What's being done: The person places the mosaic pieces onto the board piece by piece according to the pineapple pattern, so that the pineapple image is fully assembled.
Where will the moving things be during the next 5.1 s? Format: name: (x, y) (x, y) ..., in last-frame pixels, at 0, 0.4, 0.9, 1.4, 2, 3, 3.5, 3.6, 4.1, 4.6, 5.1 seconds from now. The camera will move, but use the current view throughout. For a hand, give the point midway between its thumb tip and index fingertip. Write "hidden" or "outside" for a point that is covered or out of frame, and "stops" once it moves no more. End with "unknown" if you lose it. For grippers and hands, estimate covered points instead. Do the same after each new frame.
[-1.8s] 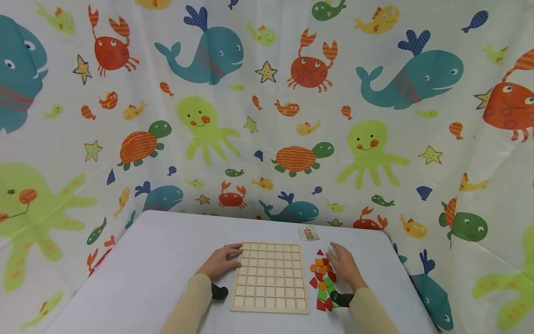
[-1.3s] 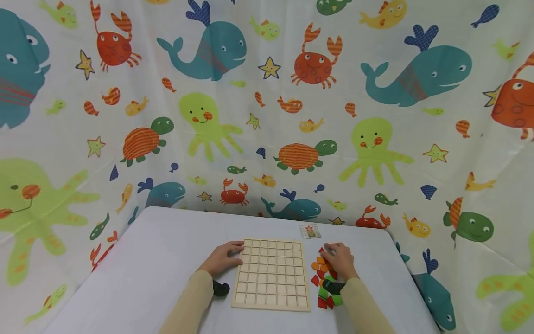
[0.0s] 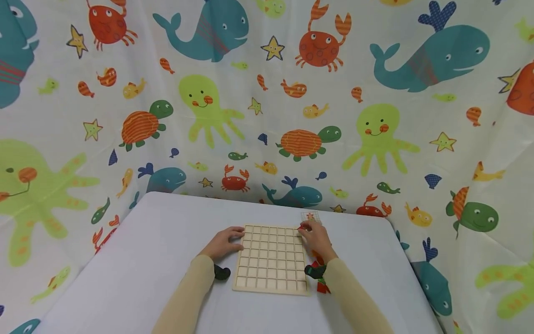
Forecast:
red triangle mosaic piece: (301, 227) (294, 227) (287, 232) (275, 236) stops
right hand: (296, 229) (287, 228) (279, 234) (268, 237) (267, 238) (294, 225) (324, 232) (325, 236) (322, 244) (317, 245) (316, 247)

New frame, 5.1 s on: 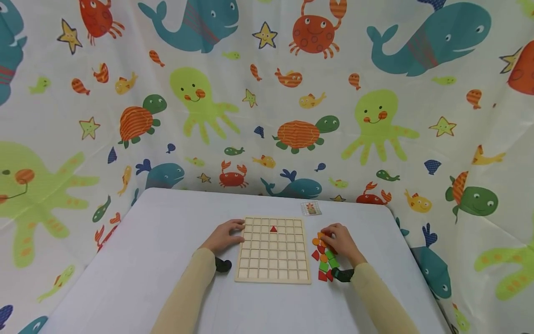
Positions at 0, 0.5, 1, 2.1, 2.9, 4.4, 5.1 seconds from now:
orange square mosaic piece: (321, 235) (319, 242) (320, 241) (306, 230) (274, 237) stops
right hand: (317, 236) (315, 242) (314, 242) (298, 230) (266, 239) (320, 225) (324, 238)

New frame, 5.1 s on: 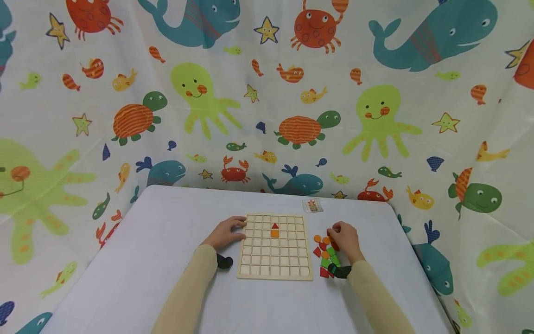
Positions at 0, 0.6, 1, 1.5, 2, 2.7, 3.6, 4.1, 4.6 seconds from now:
red quarter-circle mosaic piece: (330, 232) (334, 229) (333, 228) (334, 227) (323, 222) (289, 230) (284, 232) stops
right hand: (327, 231) (326, 230) (326, 230) (325, 229) (315, 222) (280, 233) stops

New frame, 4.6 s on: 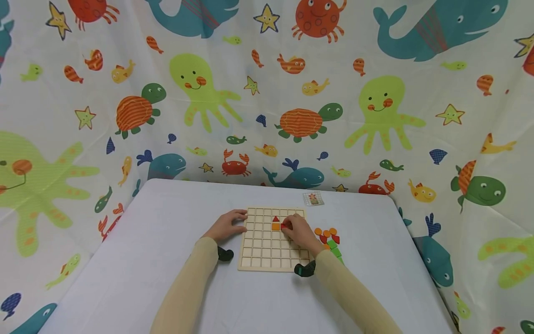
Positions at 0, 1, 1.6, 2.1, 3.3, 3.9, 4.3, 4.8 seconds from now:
right hand: (277, 229) (279, 228) (276, 230) (278, 229) (291, 222) (332, 225) (333, 233) (332, 238)

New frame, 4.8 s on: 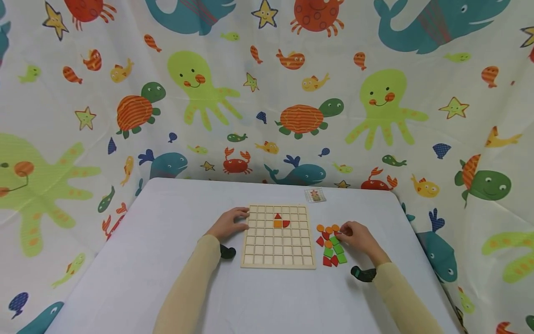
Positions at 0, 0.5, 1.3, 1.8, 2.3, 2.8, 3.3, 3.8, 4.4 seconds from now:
red quarter-circle mosaic piece: (339, 234) (341, 232) (339, 224) (293, 222) (271, 220) stops
right hand: (334, 235) (336, 234) (332, 226) (286, 226) (263, 223) (263, 224) (265, 224) (282, 215) (330, 221)

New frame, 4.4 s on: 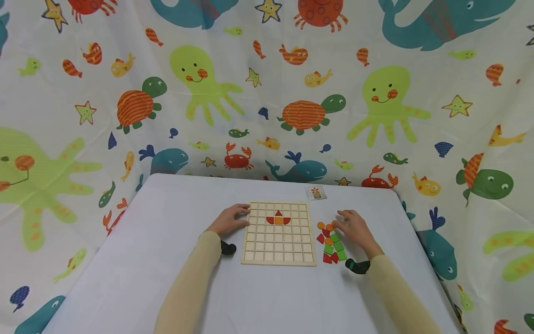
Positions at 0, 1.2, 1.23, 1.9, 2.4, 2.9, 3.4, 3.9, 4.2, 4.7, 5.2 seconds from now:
orange round mosaic piece: (335, 225) (335, 223) (335, 223) (313, 214) (280, 225) stops
right hand: (331, 218) (329, 225) (329, 225) (306, 215) (274, 229) (271, 229) (271, 229) (274, 226) (295, 215) (333, 222) (333, 234)

